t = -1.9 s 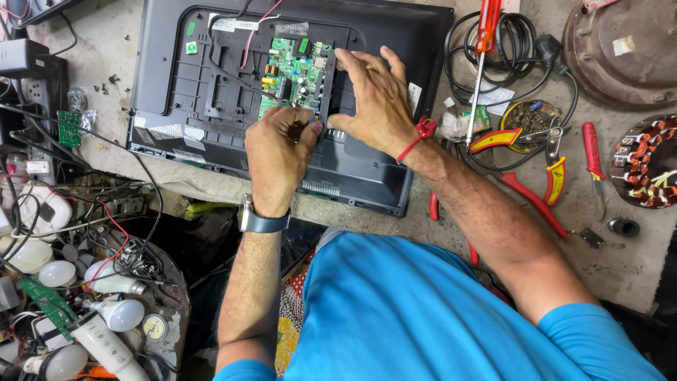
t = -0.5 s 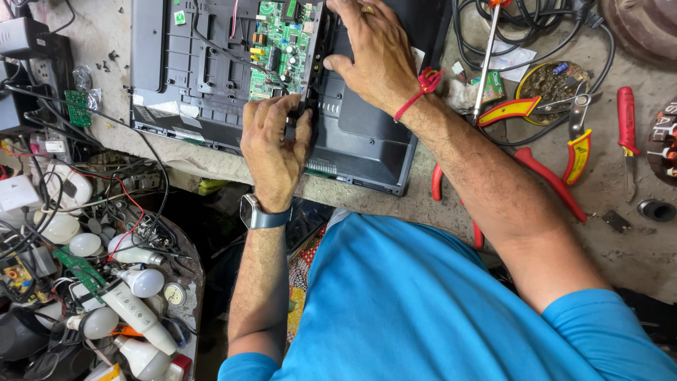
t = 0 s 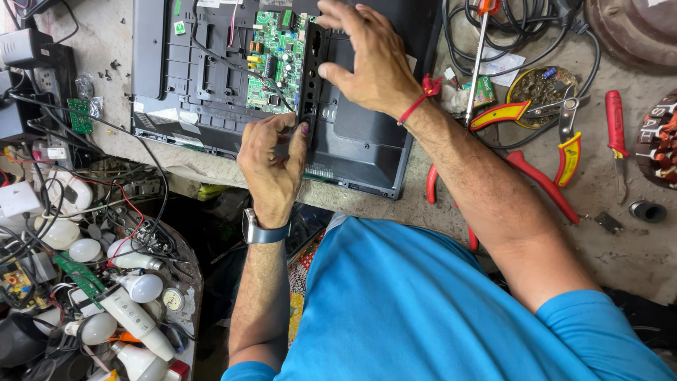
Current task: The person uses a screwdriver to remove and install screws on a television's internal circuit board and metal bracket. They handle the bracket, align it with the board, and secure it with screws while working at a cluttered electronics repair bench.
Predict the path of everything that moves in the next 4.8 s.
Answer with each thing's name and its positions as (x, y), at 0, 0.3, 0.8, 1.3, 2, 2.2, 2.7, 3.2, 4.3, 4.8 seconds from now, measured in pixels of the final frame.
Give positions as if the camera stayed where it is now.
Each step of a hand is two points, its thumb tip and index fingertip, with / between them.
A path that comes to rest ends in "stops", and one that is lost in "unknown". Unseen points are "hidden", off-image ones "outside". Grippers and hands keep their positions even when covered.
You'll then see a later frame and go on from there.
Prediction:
black port bracket: (310, 72) (292, 76) (295, 78) (300, 72) (310, 67) (308, 63) (322, 45) (303, 94) (303, 64) (307, 65)
left hand: (302, 127)/(291, 117) (266, 132)/(260, 121) (266, 67)/(269, 56) (309, 68)/(291, 69) (317, 69)/(302, 65) (313, 68)/(301, 68) (322, 76)/(311, 73) (296, 105)/(292, 93) (287, 114)/(279, 101) (297, 116)/(290, 102)
right hand: (321, 72)/(326, 1) (333, 35)/(323, 14) (309, 113)/(314, 101) (305, 128)/(311, 86) (315, 125)/(331, 26) (313, 124)/(326, 25) (308, 107)/outside (317, 84)/(308, 76) (319, 83)/(338, 29) (326, 72)/(338, 35)

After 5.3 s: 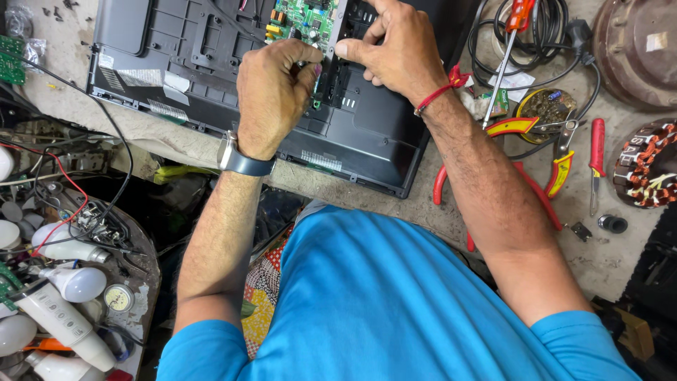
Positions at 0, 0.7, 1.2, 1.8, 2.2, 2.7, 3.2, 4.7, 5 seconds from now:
black port bracket: (338, 44) (338, 42) (332, 34) (341, 61) (352, 58) (353, 61) (336, 63) (341, 52) (352, 50)
left hand: (322, 65)/(319, 56) (321, 109)/(319, 68) (317, 89)/(303, 60) (308, 29)/(302, 16) (313, 33)/(311, 2) (295, 81)/(290, 60) (321, 104)/(314, 91) (353, 22)/outside (356, 35)/outside
right hand: (344, 48)/outside (338, 63)/outside (348, 47)/outside (353, 82)/(359, 73) (350, 76)/(357, 68) (361, 75)/(365, 66) (357, 91)/(370, 62) (342, 104)/(351, 72) (337, 111)/(359, 62)

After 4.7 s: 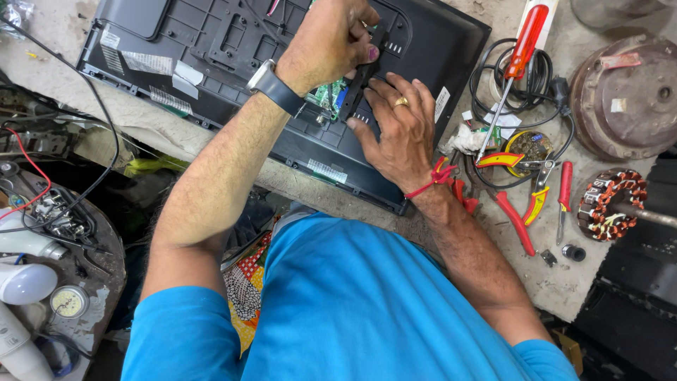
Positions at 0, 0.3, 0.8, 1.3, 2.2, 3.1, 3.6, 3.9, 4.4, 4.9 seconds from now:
black port bracket: (362, 74) (371, 75) (363, 83) (373, 76) (365, 69) (371, 100) (345, 71) (345, 67) stops
left hand: (377, 50)/(375, 21) (379, 62)/(377, 28) (358, 78)/(384, 49) (379, 109)/(384, 82) (354, 120)/(352, 100) (345, 137)/(330, 123) (328, 113)/(309, 96) (330, 114)/(321, 101) (335, 114)/(331, 94) (328, 113)/(328, 88)
right hand: (355, 122)/(369, 94) (348, 127)/(377, 87) (352, 130)/(386, 74) (361, 118)/(407, 43) (363, 113)/(394, 50) (389, 114)/(394, 63) (368, 55)/(370, 26) (365, 49)/(373, 20) (366, 24)/(364, 13) (363, 32)/(364, 18)

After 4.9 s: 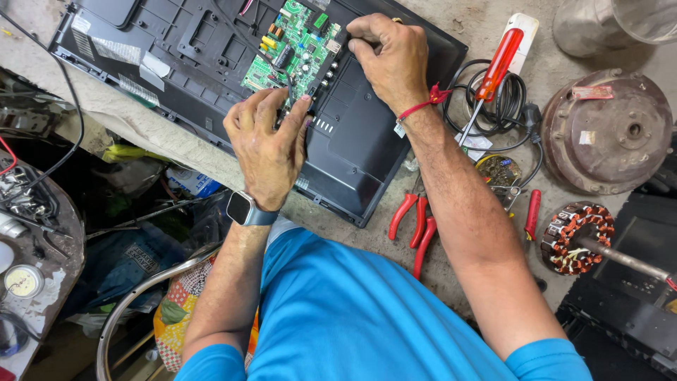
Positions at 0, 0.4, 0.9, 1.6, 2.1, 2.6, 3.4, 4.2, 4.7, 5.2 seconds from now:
long red-handled screwdriver: (480, 101) (480, 101) (483, 92) (494, 169) (471, 174) (452, 170) (488, 184) (433, 204) (438, 208) (427, 224)
small black screw: hidden hidden hidden hidden hidden hidden hidden (276, 147) (288, 144) (301, 137)
left hand: (307, 120)/(306, 96) (303, 123)/(299, 93) (213, 122)/(188, 97) outside outside outside unknown
right hand: (351, 41)/(352, 27) (352, 42)/(360, 22) (451, 109)/(478, 108) (467, 160)/(471, 160) (434, 159)/(448, 158) (405, 154)/(421, 149) (393, 148)/(412, 153) (319, 161)/(349, 155) (334, 163)/(358, 154) (346, 171)/(358, 159)

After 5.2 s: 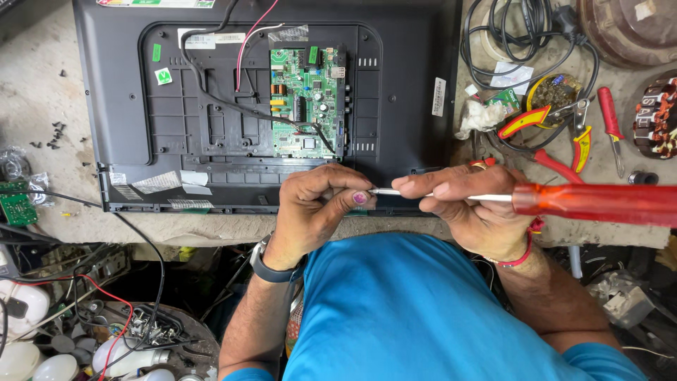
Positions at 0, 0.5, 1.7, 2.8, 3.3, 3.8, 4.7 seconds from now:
long red-handled screwdriver: (518, 199) (472, 18) (363, 12) (375, 10) (424, 34) (569, 91) (514, 247)
small black screw: (372, 190) (364, 73) hidden hidden hidden hidden hidden
left hand: (366, 193)/(369, 184) (348, 129)/(333, 96) (332, 125)/(338, 91) (329, 128)/(324, 126) (73, 130)/(92, 155) (61, 119)/(50, 118) (362, 243)/(355, 224)
right hand: (434, 203)/(444, 190) (405, 47)/(416, 42) (326, 46)/(341, 32) (354, 38)/(354, 32) (435, 26)/(427, 18) (522, 86)/(544, 81) (435, 250)/(452, 233)

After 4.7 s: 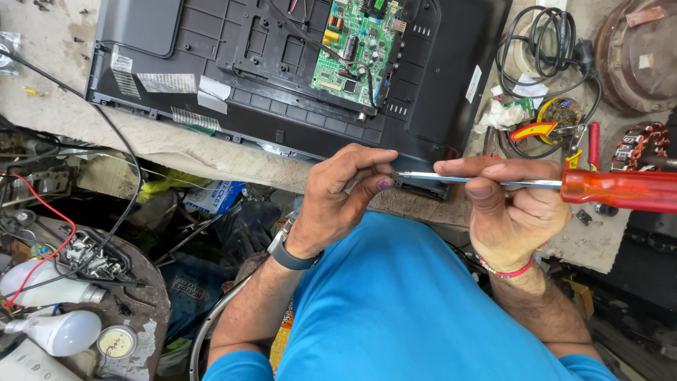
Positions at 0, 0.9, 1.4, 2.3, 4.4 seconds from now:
long red-handled screwdriver: (561, 185) (535, 95) (477, 74) (457, 56) (483, 75)
small black screw: (397, 174) (409, 102) (404, 97) hidden hidden
left hand: (389, 181)/(395, 153) (369, 131)/(357, 95) (391, 112)/(338, 63) (391, 109)/(332, 62) outside
right hand: (477, 185)/(496, 173) (464, 93)/(471, 88) (421, 87)/(425, 81) (415, 75)/(412, 69) (414, 73)/(425, 71)

